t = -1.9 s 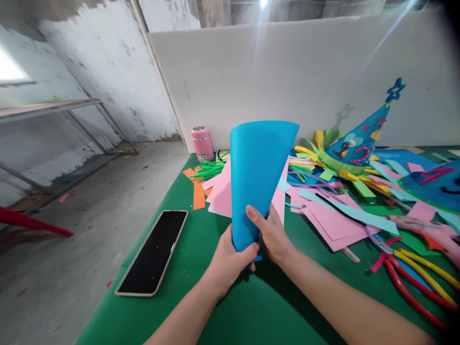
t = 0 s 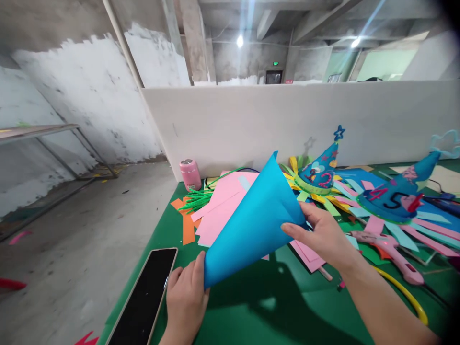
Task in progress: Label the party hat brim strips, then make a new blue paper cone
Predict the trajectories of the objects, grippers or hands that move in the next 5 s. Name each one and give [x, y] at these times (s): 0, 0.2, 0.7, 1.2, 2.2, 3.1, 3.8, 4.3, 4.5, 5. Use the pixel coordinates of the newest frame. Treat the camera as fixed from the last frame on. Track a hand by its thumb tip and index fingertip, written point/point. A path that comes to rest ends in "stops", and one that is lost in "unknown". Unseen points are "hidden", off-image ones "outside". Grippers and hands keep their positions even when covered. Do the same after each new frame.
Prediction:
blue paper cone: [257, 222] [258, 232] [265, 226] [273, 222] [270, 221] [277, 226] [281, 222] [274, 202] [257, 205] [242, 202]
left hand: [197, 278]/[206, 254] [201, 279]/[209, 254] [213, 284]/[213, 263] [210, 282]/[209, 259] [203, 280]/[206, 271] [211, 287]/[216, 269] [231, 303]/[227, 283] [230, 290]/[225, 272] [228, 286]/[222, 269] [227, 284]/[221, 267]
right hand: [284, 226]/[278, 210] [284, 233]/[284, 231] [292, 245]/[289, 248] [295, 243]/[291, 242] [303, 242]/[296, 217] [313, 219]/[304, 218] [314, 219]/[314, 223] [335, 216]/[306, 220] [303, 232]/[298, 206] [285, 215]/[298, 185]

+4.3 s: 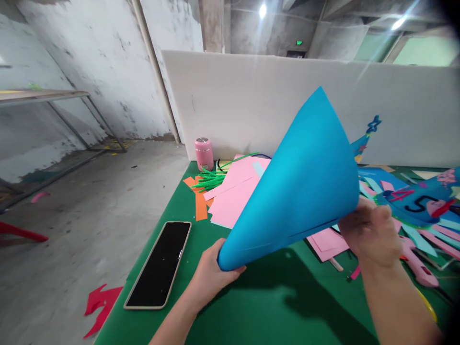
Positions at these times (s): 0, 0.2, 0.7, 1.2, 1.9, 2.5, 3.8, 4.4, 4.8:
blue paper cone: [302, 187] [281, 189] [261, 185] [297, 172] [289, 176] [268, 172] [250, 148] [275, 153] [270, 172]
left hand: [246, 266]/[239, 249] [243, 262]/[236, 246] [244, 260]/[235, 244] [232, 252]/[231, 233] [257, 246]/[249, 237] [260, 255]/[262, 249] [250, 250]/[247, 243] [250, 252]/[242, 234] [257, 249]/[253, 237]
right hand: [382, 206]/[339, 208] [335, 219]/[331, 193] [316, 201]/[333, 171] [238, 247]/[244, 224] [256, 230]/[255, 223] [257, 237]/[249, 242] [243, 246]/[238, 230] [237, 243]/[240, 227] [246, 236]/[243, 229]

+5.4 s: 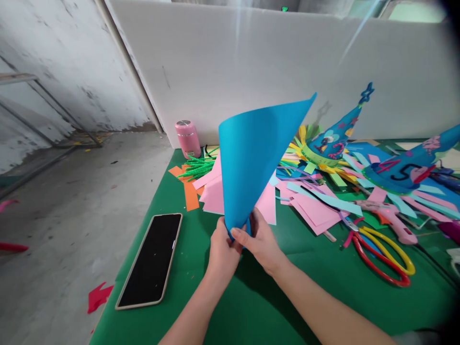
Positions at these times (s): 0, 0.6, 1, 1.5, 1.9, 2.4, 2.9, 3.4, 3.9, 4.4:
blue paper cone: [252, 158] [250, 181] [243, 181] [246, 179] [253, 172] [277, 167] [290, 168] [301, 162] [330, 190] [323, 242]
left hand: [245, 230]/[239, 222] [257, 233]/[254, 224] [246, 224]/[250, 223] [248, 225]/[244, 227] [246, 226]/[242, 223] [244, 237]/[236, 217] [252, 238]/[243, 212] [242, 234]/[242, 211] [249, 243]/[259, 226] [256, 238]/[246, 228]
right hand: [234, 231]/[238, 208] [240, 218]/[240, 214] [246, 222]/[244, 220] [249, 233]/[254, 242] [247, 232]/[249, 239] [247, 234]/[243, 221] [255, 229]/[248, 218] [251, 235]/[248, 232] [271, 254]/[248, 220] [270, 255]/[259, 231]

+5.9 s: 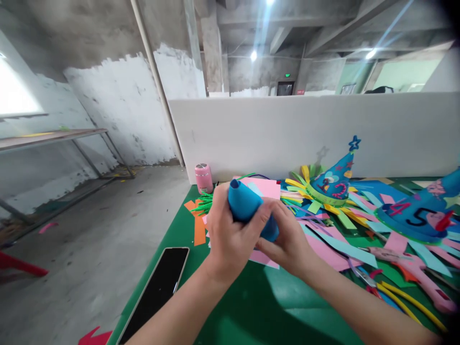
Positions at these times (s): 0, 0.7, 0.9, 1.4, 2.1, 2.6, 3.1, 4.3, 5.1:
blue paper cone: [253, 209] [278, 281] [279, 283] [280, 286] [241, 276] [214, 284] [212, 307] [228, 323] [224, 320]
left hand: [266, 203]/[249, 194] [248, 207]/[253, 206] [250, 209]/[258, 211] [248, 202]/[254, 199] [259, 194]/[259, 186] [254, 232]/[257, 226] [261, 264]/[256, 248] [264, 290]/[261, 257] [256, 282]/[257, 274]
right hand: [252, 239]/[254, 205] [257, 196]/[249, 197] [244, 196]/[238, 208] [239, 193]/[232, 200] [251, 173]/[247, 178] [258, 207]/[257, 206] [257, 231]/[262, 240] [258, 258]/[251, 257] [258, 260]/[255, 260]

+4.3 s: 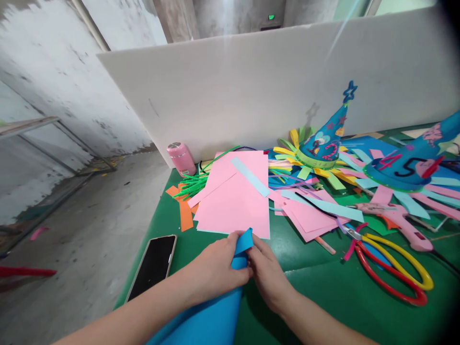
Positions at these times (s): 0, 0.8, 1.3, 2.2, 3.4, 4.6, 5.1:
blue paper cone: [212, 314] [208, 312] [207, 309] [206, 304] [167, 326] [218, 308] [217, 309]
left hand: [250, 271]/[248, 236] [242, 264]/[244, 254] [239, 267]/[239, 255] [240, 278]/[243, 243] [233, 256]/[230, 237] [253, 264]/[258, 253] [251, 272]/[255, 256]
right hand: [242, 241]/[234, 241] [242, 243]/[239, 243] [242, 241]/[241, 243] [241, 255]/[233, 242] [275, 243]/[268, 236] unknown

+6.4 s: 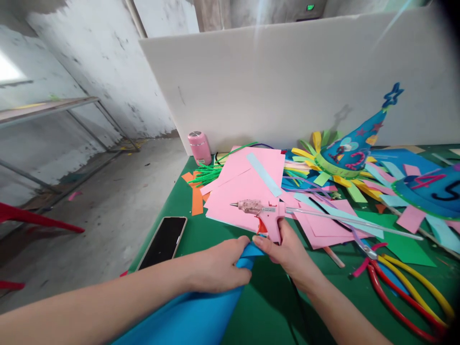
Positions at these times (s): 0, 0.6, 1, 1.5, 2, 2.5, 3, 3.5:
blue paper cone: [198, 311] [221, 300] [224, 302] [216, 306] [210, 297] [235, 310] [238, 303] [240, 301]
pink hot glue gun: [267, 216] [271, 218] [272, 220] [271, 221] [290, 220] stops
left hand: [249, 274]/[253, 264] [258, 279]/[268, 259] [257, 278]/[266, 265] [260, 276]/[258, 260] [250, 269]/[248, 240] [261, 284]/[261, 241] [248, 251]/[253, 259] [247, 255]/[249, 263]
right hand: [255, 236]/[261, 220] [257, 239]/[262, 229] [257, 241]/[265, 230] [259, 236]/[268, 232] [297, 231]/[301, 221] [256, 249]/[248, 242] [256, 245]/[251, 239] [261, 242]/[252, 236]

